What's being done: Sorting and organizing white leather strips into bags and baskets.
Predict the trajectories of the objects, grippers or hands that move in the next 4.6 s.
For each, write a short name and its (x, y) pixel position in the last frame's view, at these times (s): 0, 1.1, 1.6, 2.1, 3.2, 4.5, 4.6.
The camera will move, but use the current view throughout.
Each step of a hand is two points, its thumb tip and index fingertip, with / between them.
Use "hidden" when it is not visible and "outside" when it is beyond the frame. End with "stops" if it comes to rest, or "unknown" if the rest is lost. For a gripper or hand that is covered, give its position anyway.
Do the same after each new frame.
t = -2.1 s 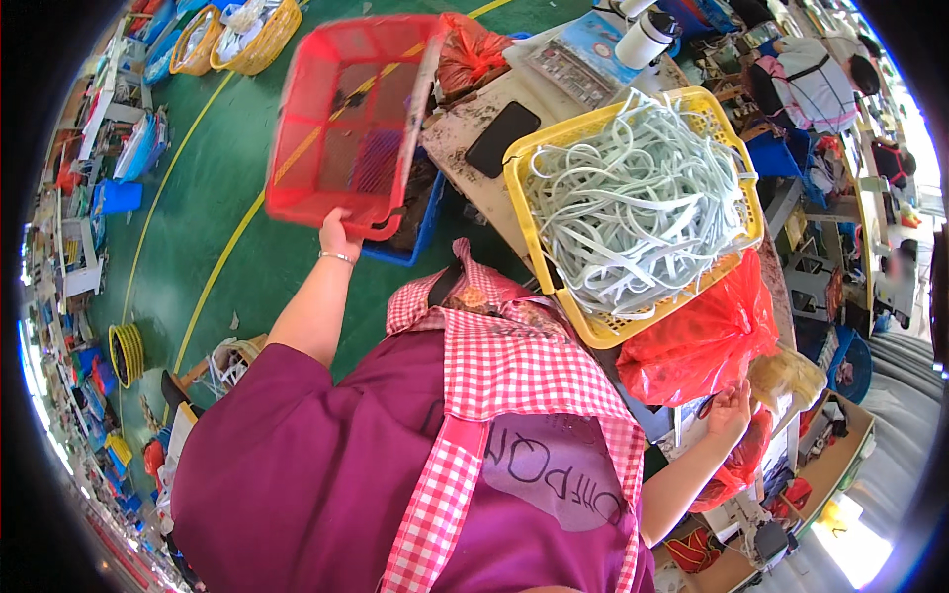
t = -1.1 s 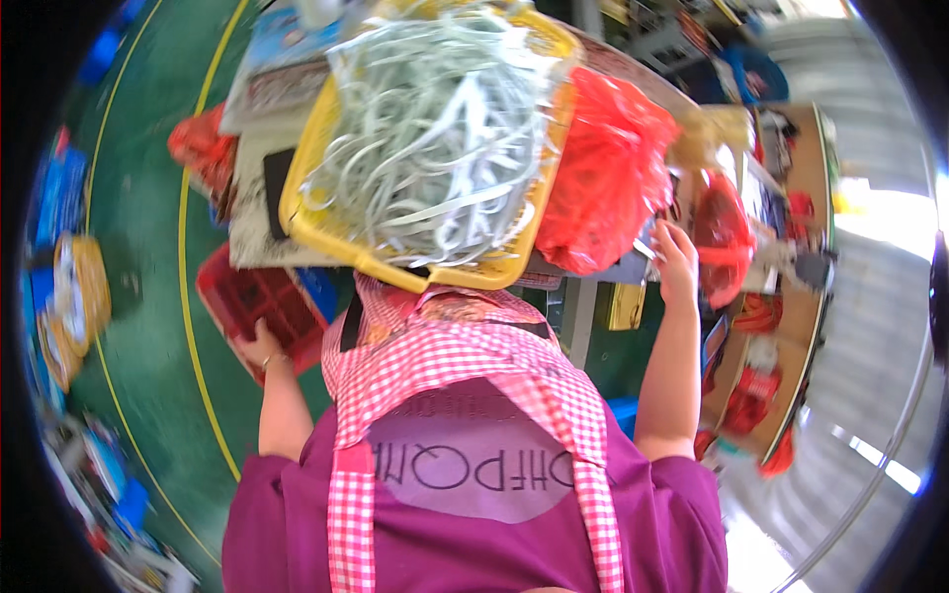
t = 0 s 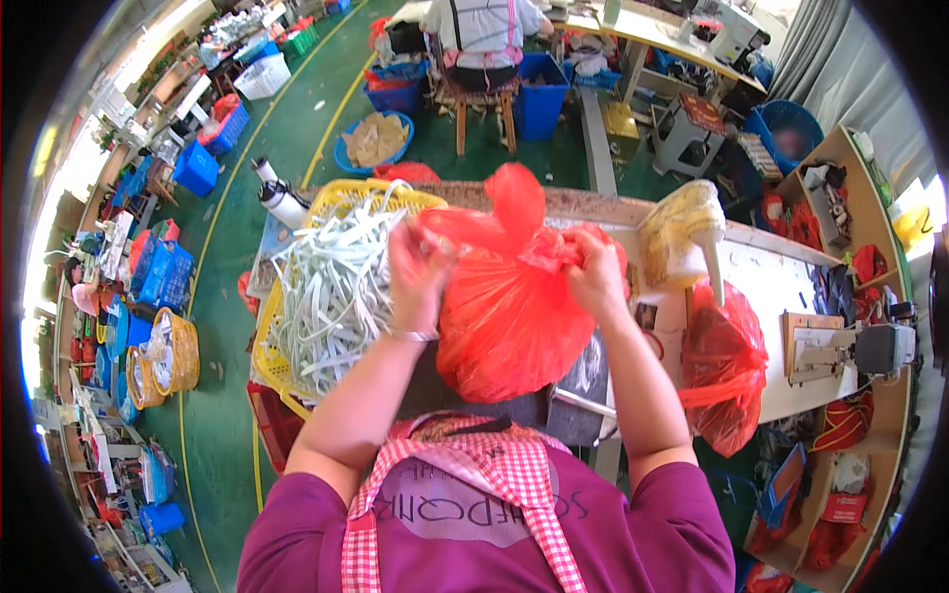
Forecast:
large red plastic bag of strips: (512, 304) (534, 315) (557, 321) (534, 312) (540, 354) (525, 332) (518, 331)
left hand: (468, 257)/(442, 220) (463, 277)/(466, 266) (456, 363)/(503, 330) (450, 467)/(450, 449) (439, 430)/(474, 384) (479, 361)/(473, 315) (478, 351)/(463, 305)
right hand: (562, 264)/(556, 240) (503, 333)/(493, 311) (624, 319)/(624, 297) (608, 148)/(627, 121) (569, 261)/(565, 228) (512, 341)/(505, 323) (489, 363)/(477, 352)

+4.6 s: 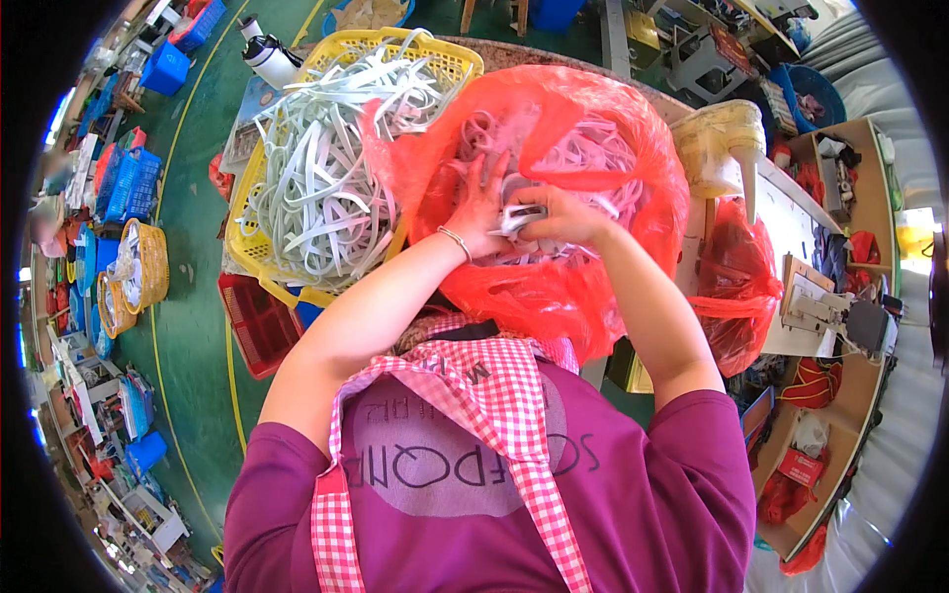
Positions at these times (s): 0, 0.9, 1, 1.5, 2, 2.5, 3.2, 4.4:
large red plastic bag of strips: (552, 211) (574, 218) (558, 210) (569, 193) (565, 195) (565, 195) (565, 195) (553, 199)
bunch of white leather strips: hidden hidden hidden hidden hidden (329, 118) (636, 84) (580, 144)
left hand: (512, 223)/(507, 167) (529, 239)/(527, 188) (515, 255)/(509, 188) (477, 335)/(512, 240) (399, 236)/(387, 185) (303, 157)/(288, 112) outside (589, 91)/(613, 94)
right hand: (523, 238)/(506, 225) (640, 160)/(647, 150) (581, 196)/(583, 192) (674, 23)/(672, 40) (391, 162)/(361, 75) (346, 87)/(329, 38) (741, 66)/(735, 35) (627, 110)/(616, 85)

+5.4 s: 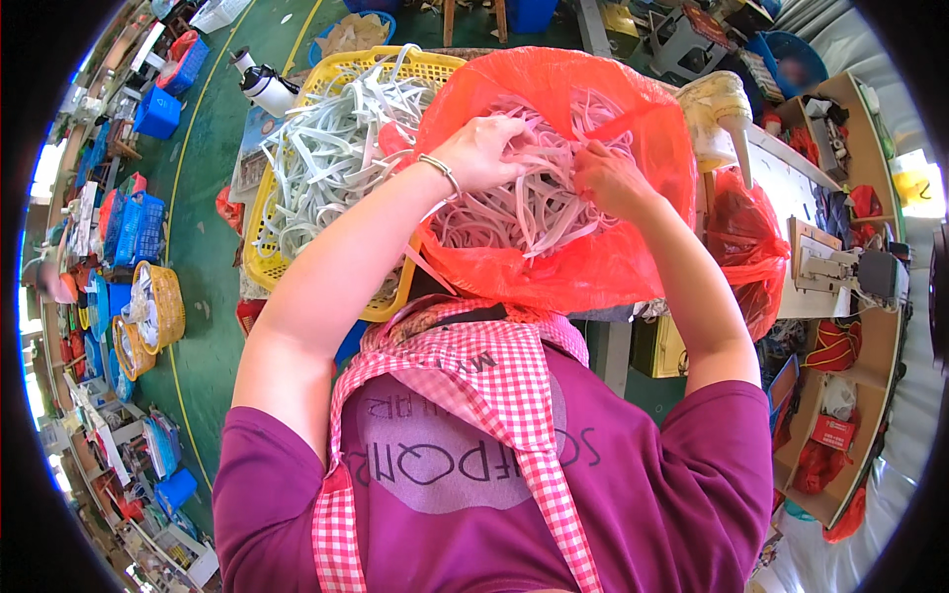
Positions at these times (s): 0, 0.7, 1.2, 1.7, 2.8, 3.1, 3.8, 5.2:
bunch of white leather strips: (541, 170) (541, 145) (524, 147) hidden hidden hidden hidden hidden
bunch of white leather strips: hidden hidden hidden hidden (319, 149) (313, 72) (578, 100) (526, 134)
left hand: (519, 169)/(528, 138) (532, 150)/(534, 138) (517, 158)/(515, 153) (510, 231)/(518, 181) (312, 185)/(295, 160) (275, 69)/(272, 47) (586, 10)/(587, 5) (536, 95)/(548, 94)
right hand: (593, 191)/(581, 187) (582, 150)/(570, 148) (565, 159)/(566, 149) (628, 39)/(633, 9) (324, 102)/(307, 90) (318, 16)/outside (661, 58)/(659, 56) (601, 118)/(588, 79)

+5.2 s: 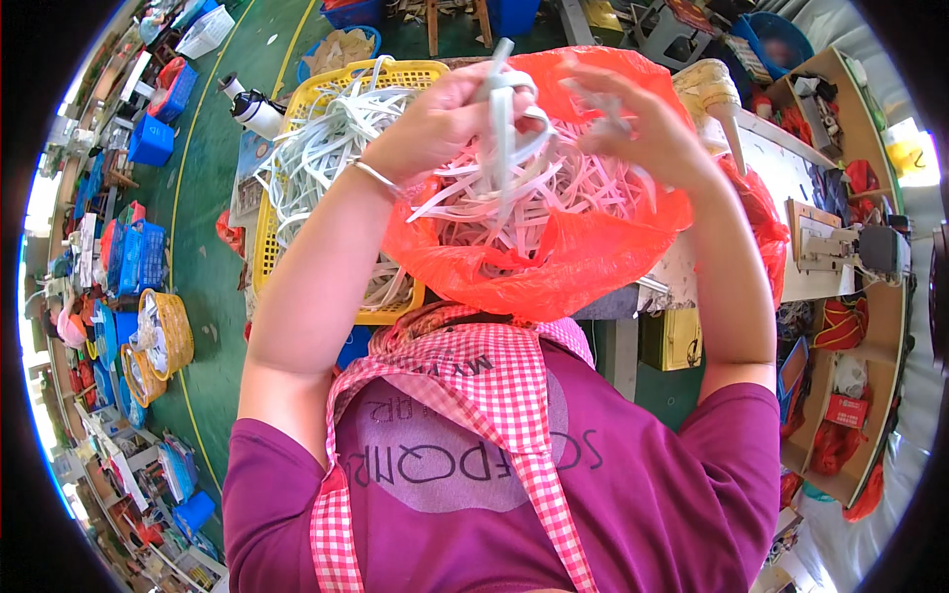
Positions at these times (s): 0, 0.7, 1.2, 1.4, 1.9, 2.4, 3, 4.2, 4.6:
bunch of white leather strips: (516, 141) (545, 146) (520, 169) (533, 165) hidden hidden hidden hidden hidden
bunch of white leather strips: hidden hidden hidden hidden hidden (325, 163) (313, 143) (562, 123) (506, 137)
left hand: (522, 101)/(534, 99) (505, 158)/(502, 122) (505, 167)/(499, 157) (494, 195)/(483, 169) (497, 262)/(506, 250) (366, 235)/(291, 198) (370, 163)/(275, 136) (513, 132)/(507, 125) (493, 119)/(493, 110)
right hand: (589, 118)/(574, 80) (613, 97)/(594, 52) (562, 171)/(554, 160) (583, 128)/(585, 122) (588, 99)/(596, 92) (360, 145)/(349, 66) (334, 138)/(313, 114) (628, 102)/(621, 97) (567, 171)/(558, 133)

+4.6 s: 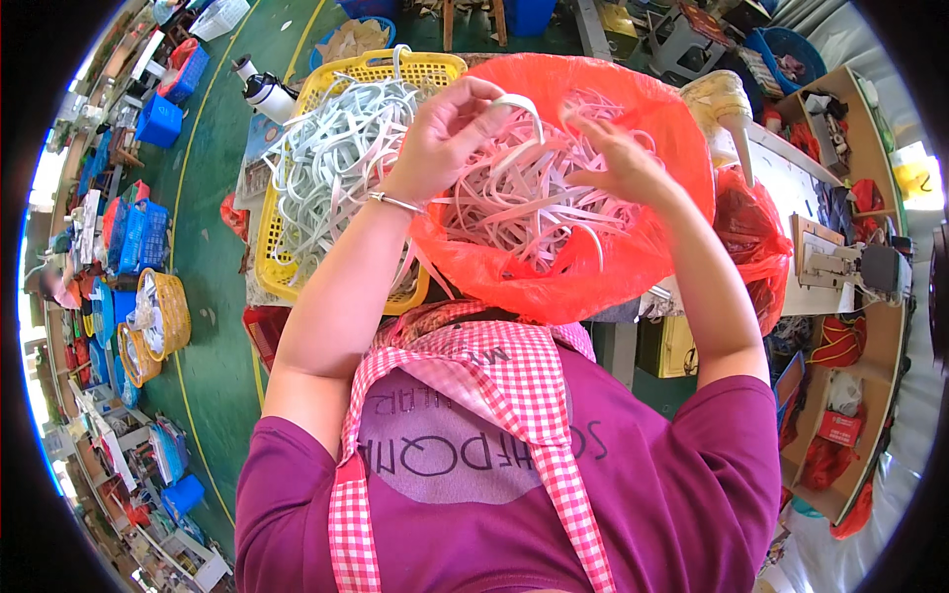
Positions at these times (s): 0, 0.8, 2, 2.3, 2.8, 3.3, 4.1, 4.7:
large red plastic bag of strips: (560, 187) (560, 187) (560, 187) (560, 187) (566, 169) (567, 173) (543, 175) (543, 175)
bunch of white leather strips: hidden (353, 172) (545, 144) (531, 193) (511, 180) hidden hidden hidden
bunch of white leather strips: hidden hidden hidden hidden hidden hidden (347, 170) (300, 108)
left hand: (507, 114)/(507, 106) (368, 223)/(302, 181) (484, 95)/(493, 71) (475, 232)/(499, 203) (485, 108)/(455, 75) (604, 164)/(607, 143) (373, 245)/(315, 183) (284, 162)/(252, 112)
right hand: (577, 171)/(569, 133) (369, 169)/(350, 102) (631, 126)/(621, 87) (588, 215)/(566, 184) (696, 35)/(715, 7) outside (376, 162)/(346, 99) (311, 85)/(293, 51)

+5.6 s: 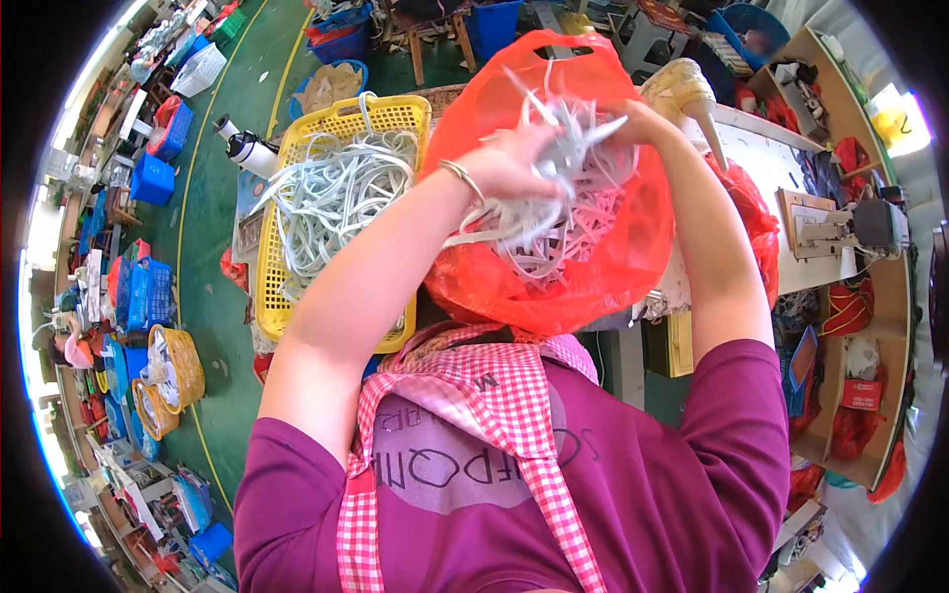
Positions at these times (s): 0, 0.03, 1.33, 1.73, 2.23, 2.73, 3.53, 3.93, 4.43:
large red plastic bag of strips: (552, 193) (546, 193) (448, 218) (448, 218) (482, 227) (520, 216) (528, 219) (557, 205) (508, 190)
bunch of white leather strips: hidden hidden (351, 231) (322, 211) (315, 211) (504, 205) (516, 260) (515, 252) (494, 170)
left hand: (548, 177)/(556, 131) (553, 195)/(568, 148) (375, 291)/(329, 253) (331, 280)/(308, 243) (494, 319)/(507, 271) (425, 311)/(424, 299) (513, 168)/(521, 149) (576, 103)/(574, 101) outside
right hand: (604, 129)/(594, 102) (608, 132)/(595, 103) (355, 190)/(369, 132) (354, 282)/(318, 224) (323, 191)/(296, 144) (572, 224)/(518, 170) (536, 271)/(488, 245) (539, 279)/(497, 252) (522, 104)/(522, 77)

